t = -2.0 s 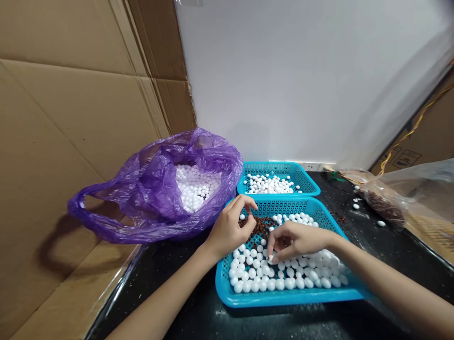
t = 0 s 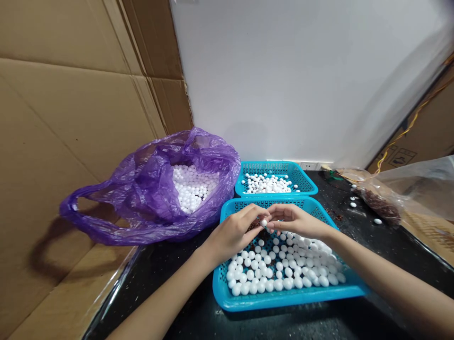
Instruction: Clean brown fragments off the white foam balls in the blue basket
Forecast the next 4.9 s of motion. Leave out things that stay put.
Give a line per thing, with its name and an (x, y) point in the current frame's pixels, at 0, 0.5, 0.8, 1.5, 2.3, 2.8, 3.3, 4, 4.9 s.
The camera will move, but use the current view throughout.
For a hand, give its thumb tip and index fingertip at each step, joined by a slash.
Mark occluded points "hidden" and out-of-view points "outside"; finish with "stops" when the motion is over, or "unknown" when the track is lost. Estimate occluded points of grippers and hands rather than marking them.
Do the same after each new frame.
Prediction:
white foam ball: (264, 223) (267, 227) (268, 210) hidden hidden hidden hidden hidden hidden
white foam ball: (258, 249) (258, 249) (258, 249) (258, 249) (258, 249) (258, 249) (264, 244) (271, 237) (269, 215)
left hand: (262, 227)/(269, 222) (248, 219)/(264, 211) (248, 218)/(263, 212) (249, 230)/(254, 232) (253, 231)/(252, 235) (255, 223)/(255, 227) (260, 221)/(261, 224) (261, 223)/(262, 223) (261, 224)/(261, 226)
right hand: (268, 226)/(263, 222) (269, 232)/(264, 226) (273, 216)/(266, 212) (274, 234)/(269, 231) (268, 245)/(260, 240) (264, 253)/(255, 251) (266, 254)/(264, 249) (268, 244)/(267, 238) (273, 216)/(268, 212)

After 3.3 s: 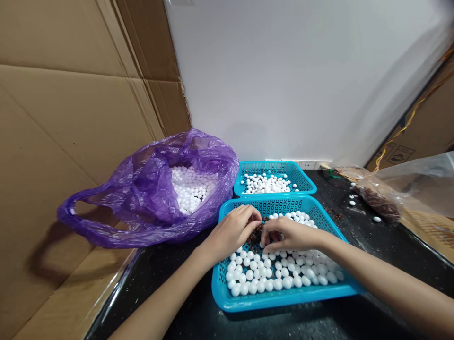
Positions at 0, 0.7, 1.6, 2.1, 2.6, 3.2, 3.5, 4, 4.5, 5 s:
white foam ball: (262, 245) (269, 238) (267, 215) (267, 217) (266, 219) (266, 222) (266, 223) (266, 215) (261, 193) hidden
left hand: (258, 221)/(259, 224) (260, 224)/(261, 223) (260, 225)/(260, 226) (258, 223)/(260, 226) (255, 225)/(258, 229) (258, 226)/(257, 230) (257, 225)/(256, 229) (254, 226)/(254, 231) (247, 225)/(249, 227) (250, 231)/(255, 233)
right hand: (265, 254)/(263, 250) (267, 244)/(266, 239) (271, 216)/(266, 213) (270, 218)/(266, 216) (269, 221)/(264, 219) (269, 224)/(264, 221) (270, 224)/(265, 221) (269, 218)/(264, 208) (278, 199)/(273, 183) (270, 230)/(264, 230)

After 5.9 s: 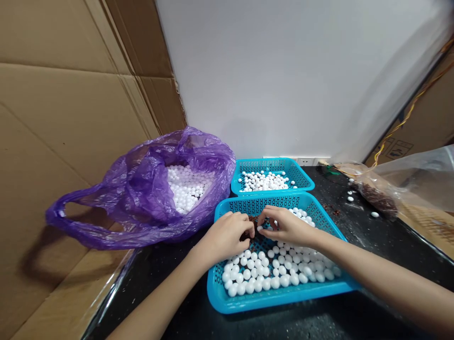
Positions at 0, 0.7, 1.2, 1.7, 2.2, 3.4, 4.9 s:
white foam ball: (260, 228) (261, 219) (259, 213) (259, 214) (259, 216) (259, 237) hidden
left hand: (248, 238)/(252, 239) (259, 227)/(258, 229) (256, 216)/(255, 219) (255, 217)/(254, 219) (257, 218)/(254, 220) (246, 206)/(250, 210) (249, 229)/(251, 233)
right hand: (262, 231)/(260, 229) (261, 220)/(261, 219) (262, 213)/(258, 212) (262, 215)/(259, 214) (263, 217)/(259, 215) (263, 246)/(258, 238) (274, 259)/(271, 250)

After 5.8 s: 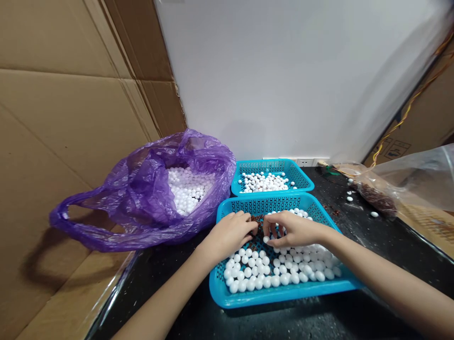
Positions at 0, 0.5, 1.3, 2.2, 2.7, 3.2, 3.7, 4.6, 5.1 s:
white foam ball: (266, 239) (267, 239) (267, 239) (267, 240) (267, 240) (267, 239) (268, 240) (266, 212) (264, 215)
left hand: (251, 237)/(253, 235) (252, 236)/(251, 236) (248, 239)/(254, 238) (253, 238)/(256, 238) (250, 238)/(255, 241) (247, 236)/(253, 235) (249, 233)/(253, 236) (258, 229)/(260, 231) (258, 224)/(259, 225)
right hand: (271, 243)/(268, 239) (271, 243)/(269, 240) (272, 244)/(269, 240) (272, 245)/(270, 240) (272, 244)/(270, 240) (272, 244)/(271, 240) (272, 243)/(270, 239) (267, 216)/(270, 214) (268, 216)/(264, 215)

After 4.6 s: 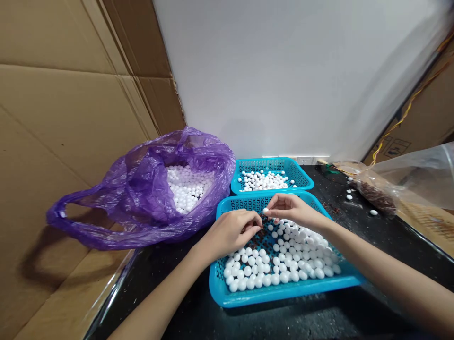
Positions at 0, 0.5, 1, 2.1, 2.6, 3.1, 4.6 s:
left hand: (258, 228)/(260, 229) (258, 222)/(259, 223) (257, 222)/(259, 224) (256, 221)/(257, 224) stops
right hand: (267, 214)/(270, 212) (268, 215)/(264, 213) (267, 216)/(262, 215) stops

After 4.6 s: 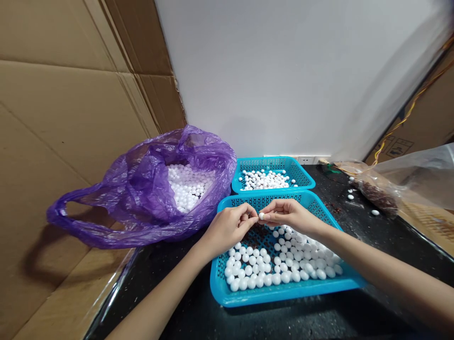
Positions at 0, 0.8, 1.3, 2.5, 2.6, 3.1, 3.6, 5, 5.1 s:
left hand: (256, 218)/(255, 221) (257, 219)/(255, 221) (250, 219)/(252, 215) (249, 222)/(254, 225) (252, 225)/(255, 229) (249, 230)/(251, 235) (249, 229)/(249, 235) (256, 234)/(254, 237) (256, 229)/(255, 231)
right hand: (263, 218)/(262, 216) (263, 219)/(262, 218) (261, 215)/(261, 213) (275, 220)/(269, 223) (275, 223)/(270, 226) (274, 228)/(271, 228) (273, 229)/(271, 230) (268, 228)/(265, 227) (266, 226)/(262, 222)

